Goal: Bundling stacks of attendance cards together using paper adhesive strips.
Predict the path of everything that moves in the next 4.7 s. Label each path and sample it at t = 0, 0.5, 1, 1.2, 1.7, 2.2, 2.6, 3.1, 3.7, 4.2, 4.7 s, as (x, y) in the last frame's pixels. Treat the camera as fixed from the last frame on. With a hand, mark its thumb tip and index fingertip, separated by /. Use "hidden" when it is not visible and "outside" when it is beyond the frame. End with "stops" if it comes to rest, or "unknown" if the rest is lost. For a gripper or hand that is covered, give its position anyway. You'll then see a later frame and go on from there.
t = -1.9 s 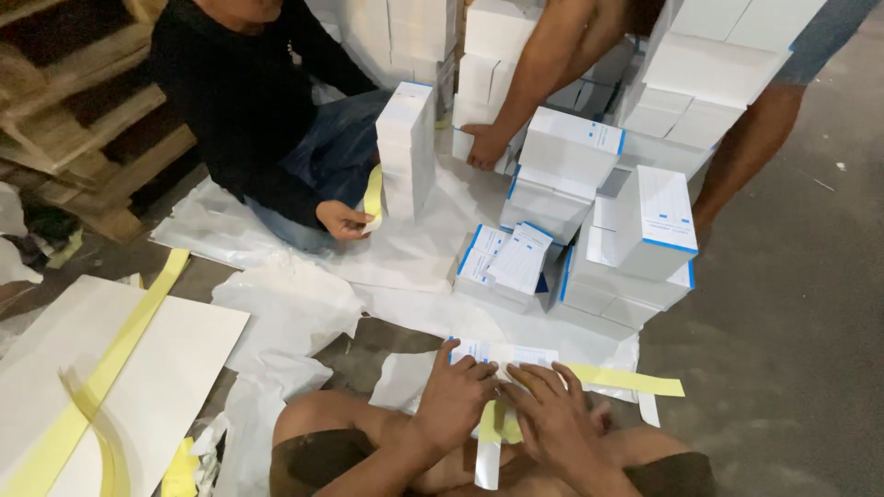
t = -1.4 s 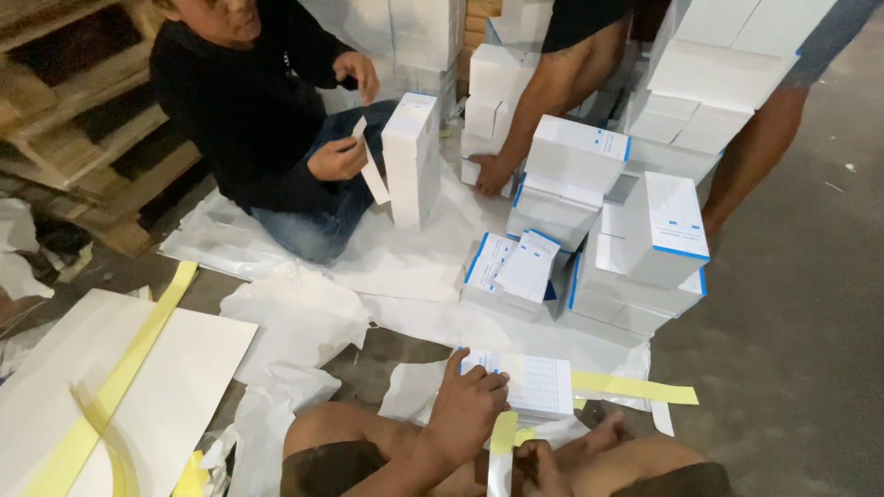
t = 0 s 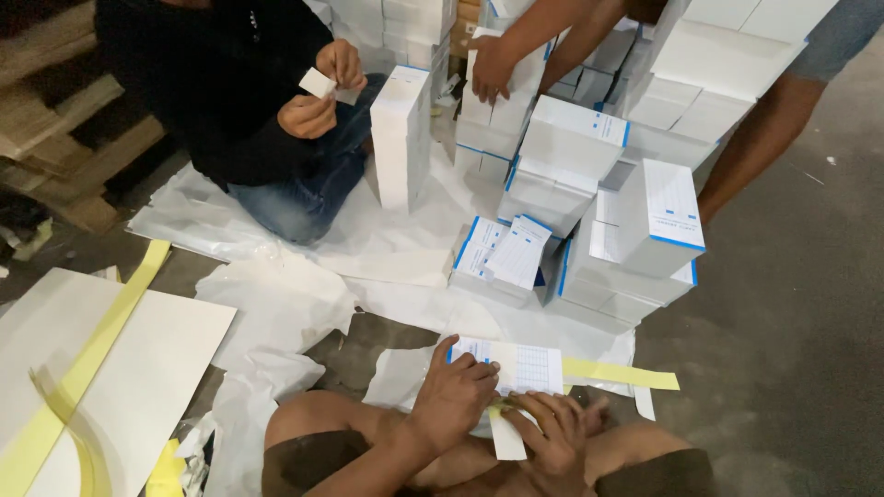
white paper adhesive band: (504, 418) (506, 418) (512, 400) (512, 400) (512, 389) (508, 361) (512, 355) (506, 344) (500, 346) (506, 339) (501, 365)
left hand: (491, 396)/(492, 382) (477, 412)/(492, 384) (486, 393)/(498, 371) (488, 389)/(498, 372) (490, 390)/(498, 370) (501, 387)/(497, 373) (500, 378)/(498, 367) (499, 373)/(489, 345) (499, 372)/(488, 340) (500, 371)/(498, 340) (488, 384)/(489, 346)
right hand: (518, 434)/(510, 408) (514, 429)/(511, 404) (520, 408)/(517, 391) (516, 407)/(517, 391) (520, 401)/(516, 380) (518, 382)/(520, 372) (513, 375)/(518, 366) (514, 364)/(524, 343) (511, 345)/(511, 334) (509, 340)/(517, 328) (500, 349)/(501, 333)

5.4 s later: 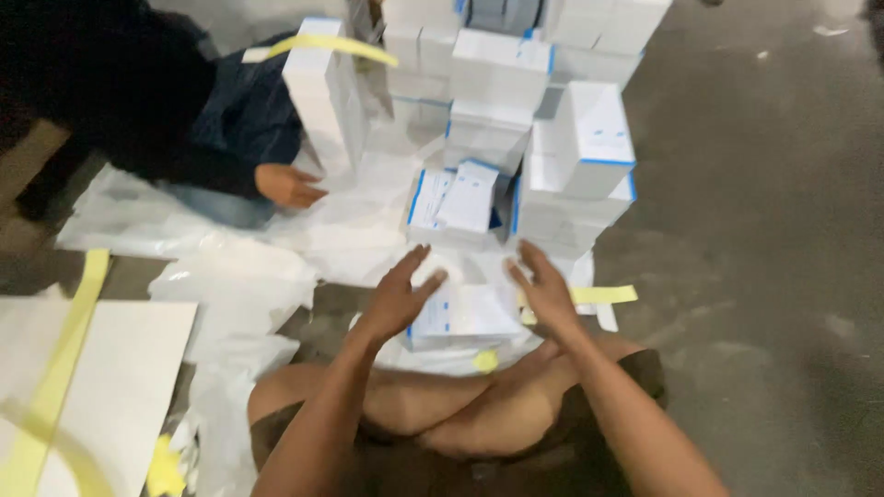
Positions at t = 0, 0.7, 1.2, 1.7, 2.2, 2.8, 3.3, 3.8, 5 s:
long yellow-backed adhesive strip: (594, 295) (594, 295) (578, 286) (580, 276) (583, 261) (593, 278) (578, 328) (536, 365) hidden
left hand: (441, 281)/(427, 254) (383, 286)/(415, 294) (337, 325)/(379, 313) (336, 331)/(373, 310) (339, 333)/(374, 313) (406, 352)/(412, 352) (452, 418)/(452, 419) (520, 378)/(541, 376) unknown
right hand: (509, 267)/(522, 244) (535, 278)/(504, 289) (560, 291)/(548, 272) (564, 267)/(558, 260) (600, 258)/(601, 258) (604, 265)/(605, 265) (606, 319)/(605, 314) (504, 434)/(499, 409) unknown

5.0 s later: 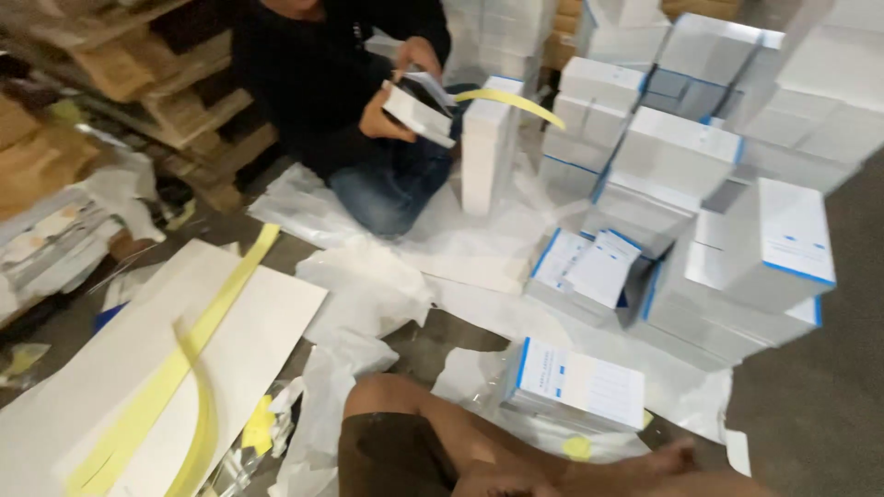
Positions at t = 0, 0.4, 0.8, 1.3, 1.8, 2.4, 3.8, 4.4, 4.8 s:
long yellow-backed adhesive strip: hidden outside (588, 488) (583, 496) outside (564, 496) (524, 422) (507, 428) (500, 426)

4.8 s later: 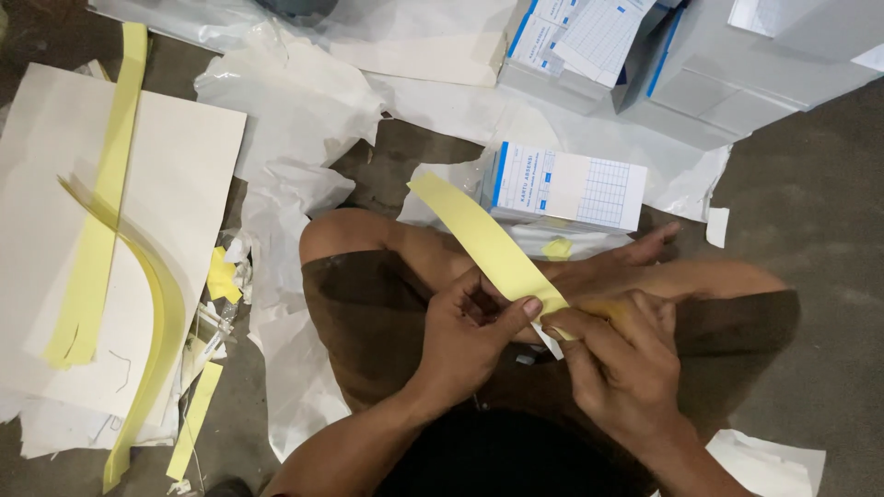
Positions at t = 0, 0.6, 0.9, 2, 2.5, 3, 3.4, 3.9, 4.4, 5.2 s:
long yellow-backed adhesive strip: (490, 251) (527, 267) (615, 196) (556, 190) (551, 205) (551, 212) stops
stack of blue and white attendance cards: (604, 33) (604, 33) (604, 33) (604, 33) (604, 33) (604, 33) (604, 33) (612, 11) (615, 9) outside
small yellow backing paper scrap: (558, 320) (699, 275) (669, 267) (585, 243) stops
left hand: (533, 304)/(525, 292) (529, 303)/(522, 292) (574, 336)/(576, 321) (535, 225)/(528, 225) (526, 235)/(523, 222) (434, 138)/(435, 129) (549, 11)/(537, 28) (570, 50)/(553, 68) (578, 49)/(563, 63) (612, 10)/(591, 48)
right hand: (561, 331)/(557, 315) (710, 269)/(748, 232) (652, 290)/(657, 251) (573, 150)/(561, 135) (571, 156)/(565, 149) (690, 84)/(674, 76) (623, 69)/(619, 70) (602, 66)/(607, 64) (613, 61)/(607, 62) (641, 31)/(626, 42)

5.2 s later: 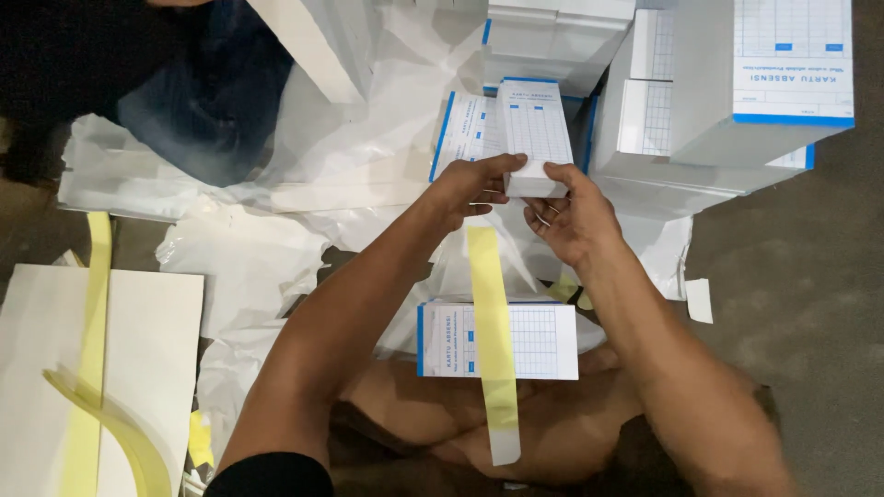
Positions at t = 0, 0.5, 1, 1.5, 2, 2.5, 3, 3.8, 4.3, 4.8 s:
long yellow-backed adhesive strip: (493, 341) (493, 341) (493, 341) (493, 341) (493, 341) (493, 341) (493, 341) (493, 341) (493, 341) (529, 417)
stack of blue and white attendance cards: (535, 135) (530, 244) (527, 392) (528, 419) (519, 384) (513, 385) (510, 393) (521, 423) stops
left hand: (519, 157)/(515, 178) (412, 155)/(443, 169) (441, 376)/(427, 325) (456, 388)/(425, 347) (438, 346)/(442, 321) (448, 344)/(448, 327) (445, 341)/(446, 324) (447, 389)/(442, 371) (414, 304)/(422, 286) (518, 294)/(510, 285)
right hand: (553, 169)/(546, 172) (617, 275)/(597, 260) (606, 378)/(607, 312) (598, 383)/(626, 328) (607, 344)/(597, 324) (600, 344)/(590, 336) (592, 347)/(581, 335) (577, 400)/(581, 378) (561, 412)/(569, 390) outside

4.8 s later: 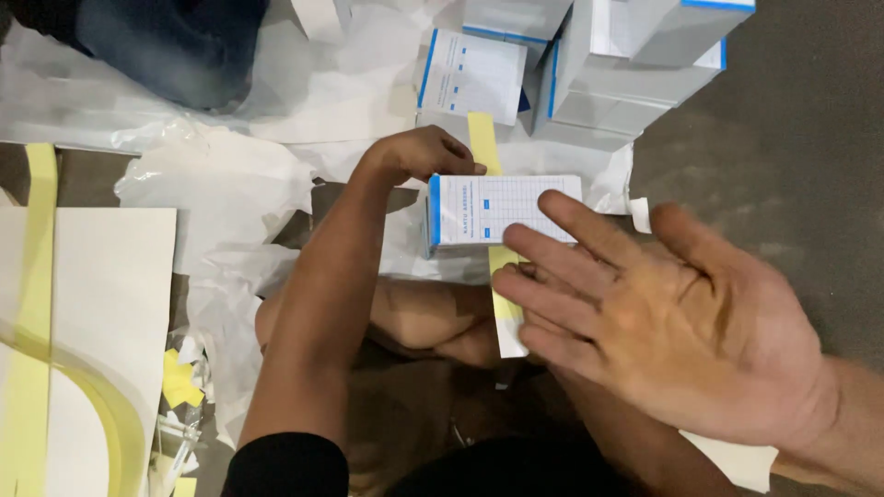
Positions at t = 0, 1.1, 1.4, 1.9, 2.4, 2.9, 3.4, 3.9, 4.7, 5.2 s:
stack of blue and white attendance cards: (506, 210) (506, 210) (506, 210) (506, 210) (506, 210) (506, 210) (516, 219) (516, 215) (505, 229) (509, 266)
left hand: (483, 172)/(472, 176) (475, 178)/(471, 169) (470, 179)/(456, 177) (482, 183)/(471, 179) (486, 177)/(477, 171) (434, 268)/(409, 160) (445, 266)/(419, 162) (448, 263)/(426, 158) (446, 275)/(410, 164) (466, 281)/(424, 190)
right hand: (656, 223)/(565, 198) (496, 259)/(489, 253) (498, 260)/(492, 254) (507, 264)/(499, 260) (509, 265)/(505, 256) (569, 275)/(606, 187) (550, 262)/(572, 151) (552, 261)/(567, 152) (551, 269)/(569, 159) (558, 251)/(528, 225)

